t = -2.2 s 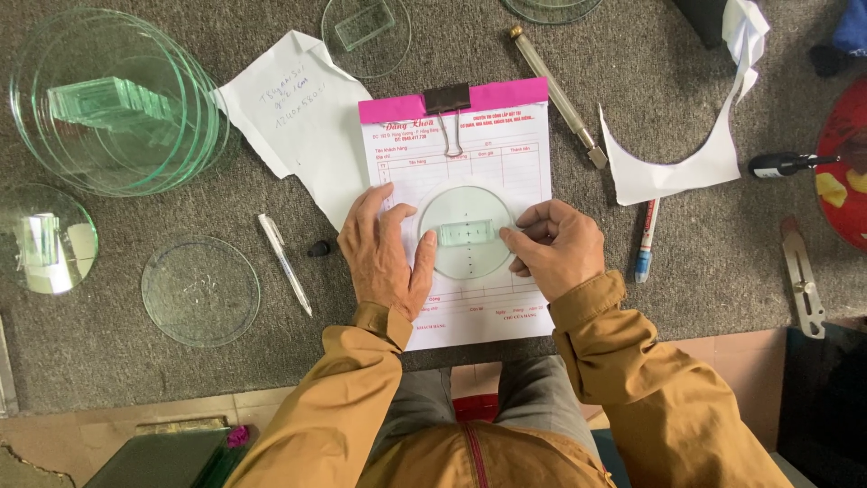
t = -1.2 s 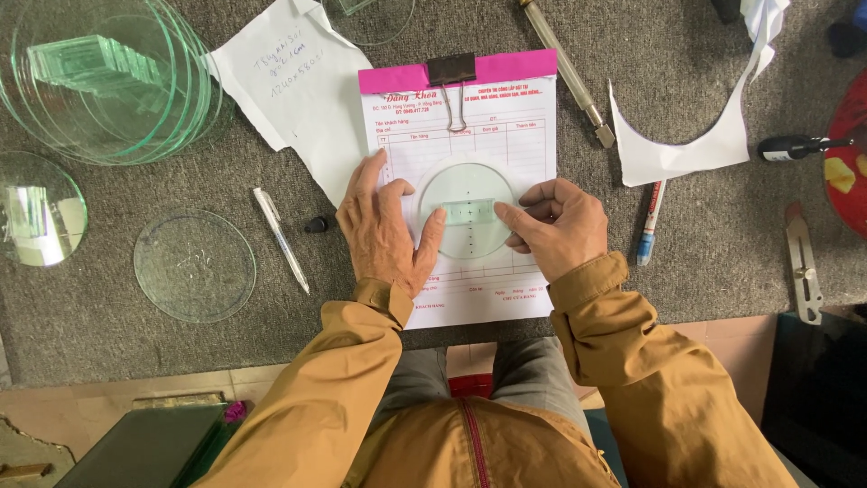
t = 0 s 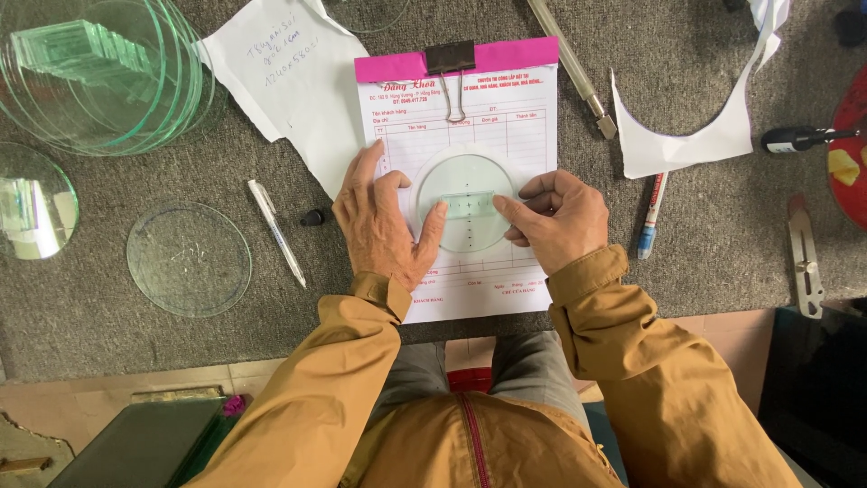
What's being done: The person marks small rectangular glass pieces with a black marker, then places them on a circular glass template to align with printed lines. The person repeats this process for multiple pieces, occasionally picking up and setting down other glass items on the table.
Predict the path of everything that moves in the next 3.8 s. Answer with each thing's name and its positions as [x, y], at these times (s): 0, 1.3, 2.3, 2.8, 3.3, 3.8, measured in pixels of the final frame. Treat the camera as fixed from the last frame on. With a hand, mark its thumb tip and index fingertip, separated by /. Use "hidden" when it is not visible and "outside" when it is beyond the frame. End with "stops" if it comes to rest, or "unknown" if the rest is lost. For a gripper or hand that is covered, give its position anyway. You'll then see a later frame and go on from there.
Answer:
left hand: [441, 202]/[408, 186] [443, 202]/[408, 193] [442, 202]/[408, 192] [441, 203]/[406, 191] [437, 205]/[405, 190] [456, 220]/[423, 181]
right hand: [498, 200]/[522, 197] [496, 199]/[523, 198] [497, 199]/[523, 198] [498, 199]/[522, 198] [504, 185]/[522, 197] [515, 209]/[525, 184]

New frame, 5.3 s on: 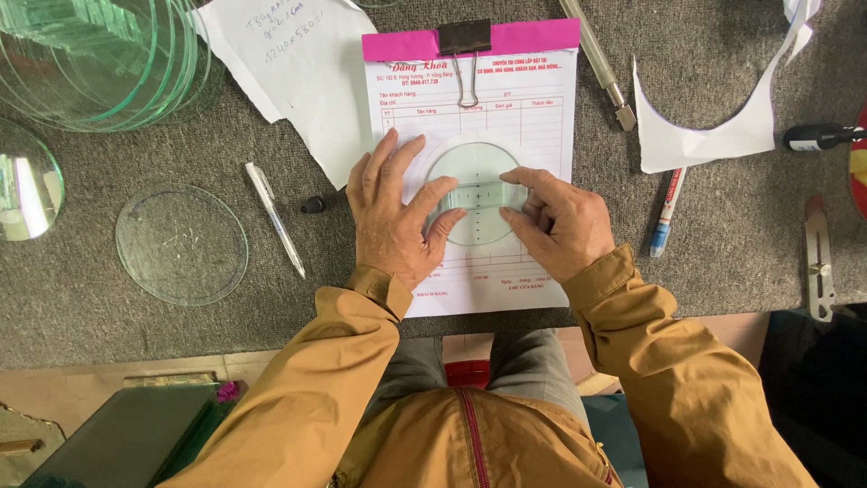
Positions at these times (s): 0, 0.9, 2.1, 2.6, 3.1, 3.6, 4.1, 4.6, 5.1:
left hand: [467, 209]/[451, 187] [459, 231]/[434, 169] [485, 229]/[469, 183] [489, 215]/[482, 184] [491, 210]/[486, 185] [491, 217]/[483, 178] [487, 220]/[479, 173] [486, 211]/[480, 185] [485, 211]/[480, 185]
right hand: [508, 211]/[506, 178] [521, 236]/[548, 201] [535, 241]/[561, 201] stops

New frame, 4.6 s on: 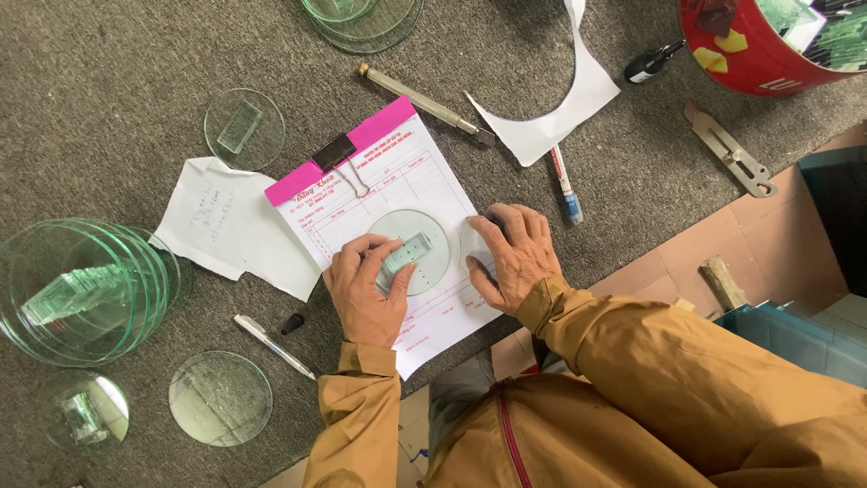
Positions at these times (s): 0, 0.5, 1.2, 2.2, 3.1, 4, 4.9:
small glass disc with rectangular piece: [339, 5] [339, 5] [339, 5] [339, 5] outside outside outside
left hand: [414, 260]/[400, 243] [413, 261]/[400, 242] [433, 339]/[402, 316] [440, 295]/[401, 302] [442, 319]/[415, 312] [444, 320]/[413, 323] [411, 309]/[380, 319]
right hand: [469, 263]/[469, 220] [470, 263]/[470, 221] [470, 262]/[472, 218] [653, 180]/[650, 173] [378, 22]/outside outside [365, 11]/outside

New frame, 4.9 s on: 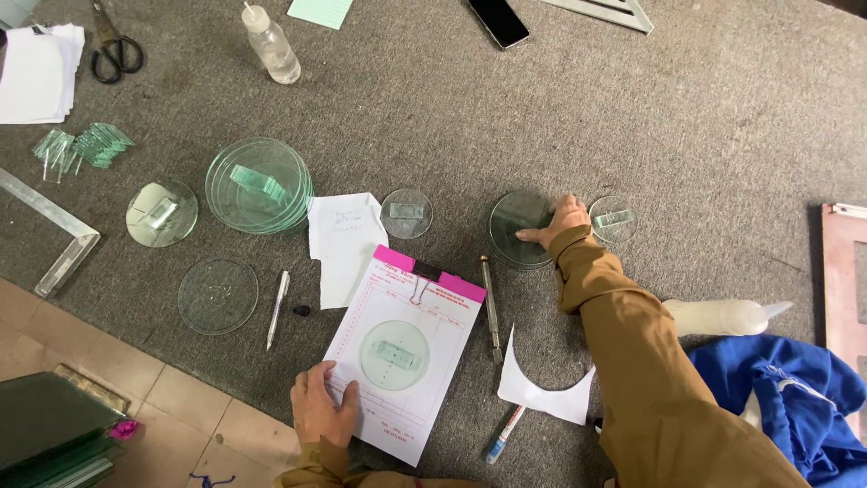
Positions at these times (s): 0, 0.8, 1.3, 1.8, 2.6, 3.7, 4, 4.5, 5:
small plain glass disc: [523, 222] [545, 310] stops
large plain glass disc: [526, 228] [526, 228] [523, 232] [576, 255] outside outside outside [457, 469] outside
white paper with round cutout: [546, 400] [542, 366] [550, 382] stops
left hand: [353, 384]/[333, 366] [348, 383]/[325, 366] [340, 393]/[316, 374] [363, 388]/[336, 358] [525, 486]/[498, 416] outside/[440, 437] outside/[425, 403] outside/[460, 476] outside
right hand: [516, 234]/[562, 209] [549, 301]/[574, 287] [509, 273]/[528, 212] [606, 290]/[580, 230] outside/[463, 459] [449, 461]/[421, 487] [455, 464]/[423, 480] [485, 483]/[497, 449] outside/[531, 445]

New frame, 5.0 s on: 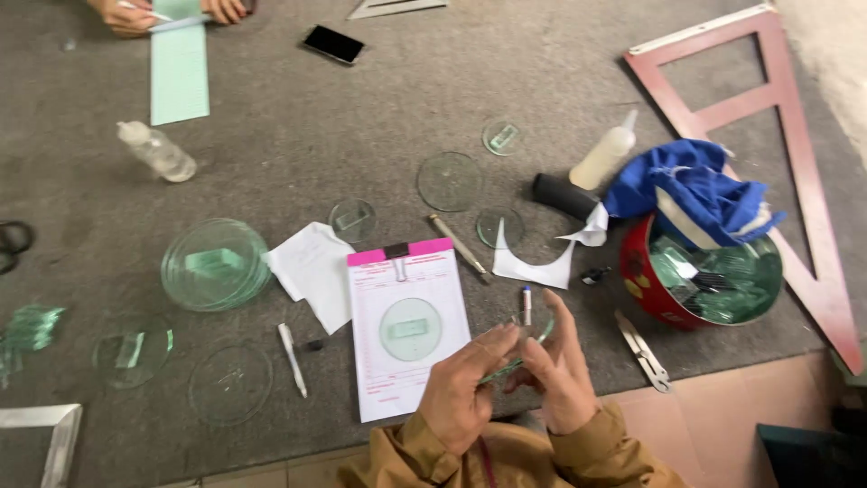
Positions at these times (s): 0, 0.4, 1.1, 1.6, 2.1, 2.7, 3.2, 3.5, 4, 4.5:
large plain glass disc: [516, 350] [508, 348] [537, 355] [547, 387] [583, 346] [593, 337] [580, 330] stops
left hand: [475, 387]/[518, 331] [510, 345]/[522, 320] [502, 338]/[510, 330] [532, 355]/[529, 353] [380, 367]/[377, 359] [384, 351]/[385, 342] [388, 346]/[379, 343] [391, 344]/[384, 342] [395, 343]/[396, 343] [384, 344]/[388, 339]
right hand: [525, 340]/[542, 292] [530, 339]/[533, 312] [588, 373]/[569, 281] [595, 371]/[566, 311] [610, 363]/[617, 350] [624, 346]/[633, 344] [596, 348]/[622, 331] [486, 353]/[484, 332] [450, 334]/[450, 320] [442, 327]/[445, 314]

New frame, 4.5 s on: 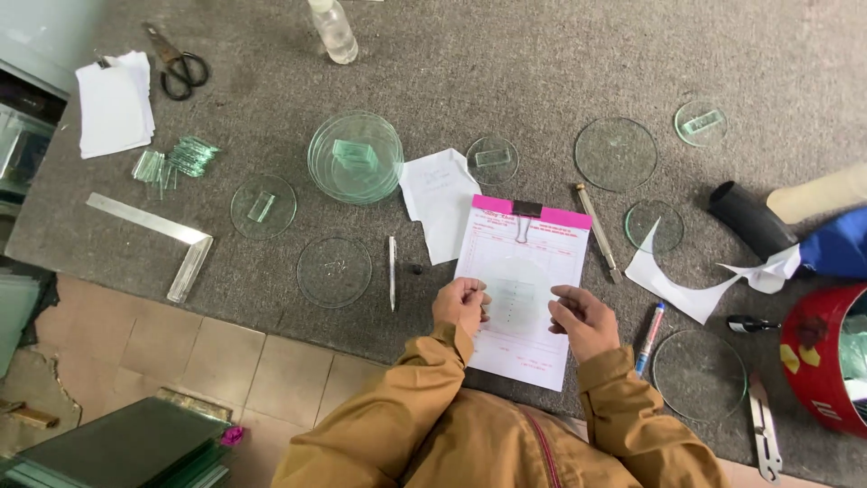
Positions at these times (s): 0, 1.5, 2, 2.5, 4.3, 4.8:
glass disc with rectangular glass piece: [516, 296] [355, 149] stops
left hand: [482, 296]/[487, 293] [318, 152]/[326, 144] [318, 150]/[314, 143] [382, 177]/[320, 91] [421, 229]/[384, 187] unknown
right hand: [550, 305]/[555, 293] [555, 343]/[554, 334] stops

